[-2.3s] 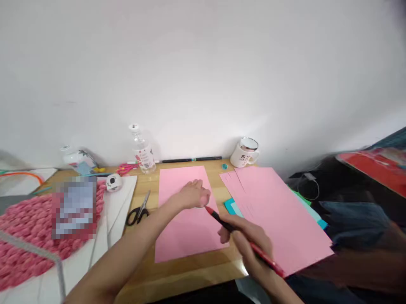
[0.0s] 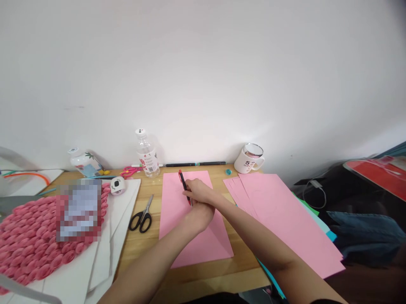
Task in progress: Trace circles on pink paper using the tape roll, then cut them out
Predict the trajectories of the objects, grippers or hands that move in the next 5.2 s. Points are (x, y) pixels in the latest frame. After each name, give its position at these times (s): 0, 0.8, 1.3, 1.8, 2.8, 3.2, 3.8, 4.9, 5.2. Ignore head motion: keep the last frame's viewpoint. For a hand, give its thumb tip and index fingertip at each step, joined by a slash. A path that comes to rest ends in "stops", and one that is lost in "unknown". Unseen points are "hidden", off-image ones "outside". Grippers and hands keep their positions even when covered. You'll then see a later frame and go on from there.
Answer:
red and black pen: (185, 187) (211, 176) (219, 177) (219, 180) (220, 185) (220, 185) (184, 179) (190, 180) (197, 185)
thin tape roll: hidden (202, 202) (202, 203) (199, 206) (175, 205) stops
left hand: (202, 220)/(212, 210) (200, 218)/(210, 205) (196, 213)/(208, 209) (196, 217)/(196, 220) (174, 218)/(175, 218) (179, 209)/(185, 206) (178, 210)/(186, 203) (177, 209)/(185, 204) (180, 207)/(185, 206)
right hand: (186, 193)/(187, 192) (208, 180)/(210, 180) (213, 178)/(215, 183) (213, 178)/(215, 185) (215, 183)/(214, 188) (214, 182)/(214, 188) (179, 180)/(181, 177) (186, 183)/(187, 178) (192, 188)/(194, 184)

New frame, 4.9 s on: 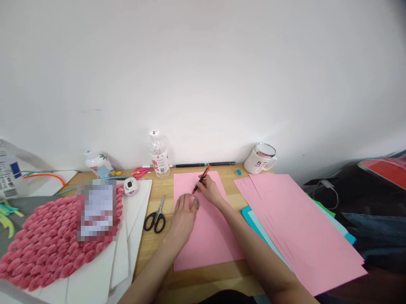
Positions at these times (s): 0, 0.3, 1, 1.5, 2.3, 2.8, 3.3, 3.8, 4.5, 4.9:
red and black pen: (201, 180) (209, 184) (218, 195) (218, 202) (199, 237) (210, 234) (215, 217) (206, 218) stops
left hand: (190, 209)/(198, 203) (193, 207)/(198, 205) (193, 210)/(197, 210) (193, 211)/(199, 205) (189, 211)/(195, 202) (191, 210)/(196, 204) (192, 212)/(194, 200) (156, 186)/(156, 178) (121, 189)/(91, 179) (163, 195)/(164, 184)
right hand: (197, 183)/(198, 178) (204, 188)/(206, 184) (214, 193)/(214, 196) (213, 201)/(211, 205) (196, 240)/(188, 236) (207, 235)/(199, 231) (216, 227)/(205, 216) (211, 227)/(197, 219) (212, 227)/(197, 217) (215, 232)/(198, 218)

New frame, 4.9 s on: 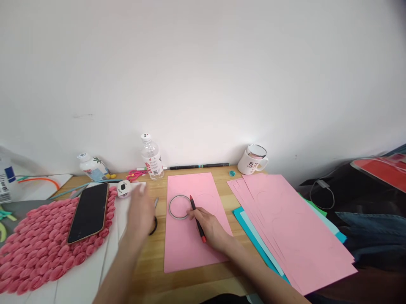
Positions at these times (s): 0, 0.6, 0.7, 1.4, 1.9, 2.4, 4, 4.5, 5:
red and black pen: (198, 219) (202, 209) (209, 196) (200, 182) (188, 181) (174, 183) hidden (181, 244) (192, 183)
left hand: (155, 198)/(157, 186) (182, 210)/(188, 202) (182, 212)/(187, 202) (184, 211)/(193, 207) (186, 212)/(193, 209) (185, 214)/(193, 208) (181, 217)/(187, 213) (182, 215)/(186, 213) (182, 214)/(187, 209)
right hand: (206, 234)/(189, 220) (201, 217)/(194, 209) (204, 194)/(199, 193) (192, 182)/(191, 186) (183, 185)/(186, 183) (173, 190)/(171, 184) unknown

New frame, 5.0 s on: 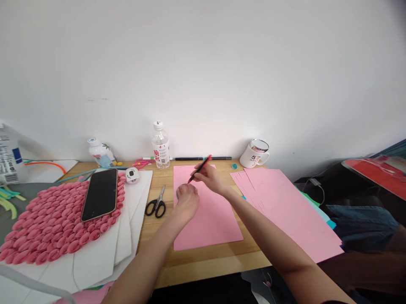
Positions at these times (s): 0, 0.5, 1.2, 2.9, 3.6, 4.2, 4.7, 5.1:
red and black pen: (200, 169) (169, 180) (165, 179) (229, 195) (227, 229) (218, 232) (218, 194) (204, 187)
thin tape roll: (187, 194) hidden hidden (188, 194) (190, 198) (194, 218) stops
left hand: (189, 199)/(192, 195) (188, 203)/(191, 199) (188, 203)/(191, 194) (192, 203)/(197, 202) (183, 208)/(186, 213) (188, 230)/(191, 234) (197, 225)/(204, 214) (195, 225)/(203, 215)
right hand: (196, 174)/(196, 170) (173, 187)/(167, 185) (168, 183)/(165, 183) (218, 193)/(214, 193) (218, 238)/(216, 225) (211, 235)/(208, 229) (210, 189)/(205, 191) (201, 188)/(200, 187)

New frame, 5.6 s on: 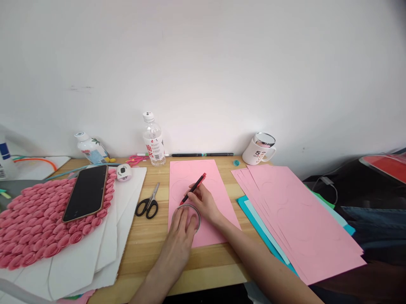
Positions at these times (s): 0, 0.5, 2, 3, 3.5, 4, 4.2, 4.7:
red and black pen: (193, 188) (197, 189) (227, 232) (207, 276) (222, 265) (194, 276) (188, 276) (225, 258)
left hand: (187, 229)/(197, 217) (185, 229)/(197, 218) (196, 229)/(198, 228) (190, 233)/(198, 226) (192, 233)/(199, 225) (193, 230)/(198, 220) stops
right hand: (189, 193)/(190, 188) (192, 193)/(193, 189) (216, 228)/(213, 228) (200, 273)/(188, 266) (214, 261)/(203, 256) (191, 271)/(180, 263) (190, 270)/(176, 256) (216, 253)/(209, 243)

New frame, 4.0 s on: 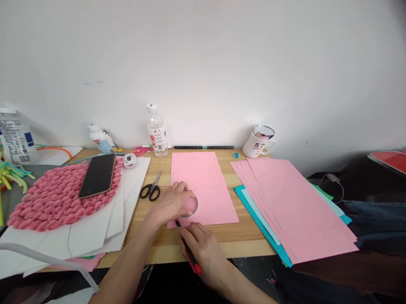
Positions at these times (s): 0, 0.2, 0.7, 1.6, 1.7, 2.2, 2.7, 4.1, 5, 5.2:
red and black pen: (188, 247) (183, 246) (216, 231) (157, 194) (157, 197) (165, 178) (186, 172) (224, 197) (234, 192) (230, 179)
thin tape roll: (186, 205) (186, 205) (186, 205) (185, 204) (185, 204) (184, 204) (184, 203) (177, 200) (206, 202) (206, 202)
left hand: (189, 211)/(195, 203) (189, 211)/(194, 204) (189, 211)/(196, 203) (183, 212)/(188, 209) (184, 211)/(189, 207) (184, 212)/(189, 200) (185, 212)/(191, 203) (180, 208)/(178, 214) (207, 213)/(206, 218) (206, 214)/(205, 218)
right hand: (185, 243)/(176, 235) (185, 242)/(173, 229) (208, 227)/(202, 218) (159, 202)/(159, 200) (160, 205)/(160, 202) (166, 184)/(169, 182) (184, 177)/(187, 174) (220, 196)/(221, 192) (232, 190)/(233, 188) (225, 178)/(228, 175)

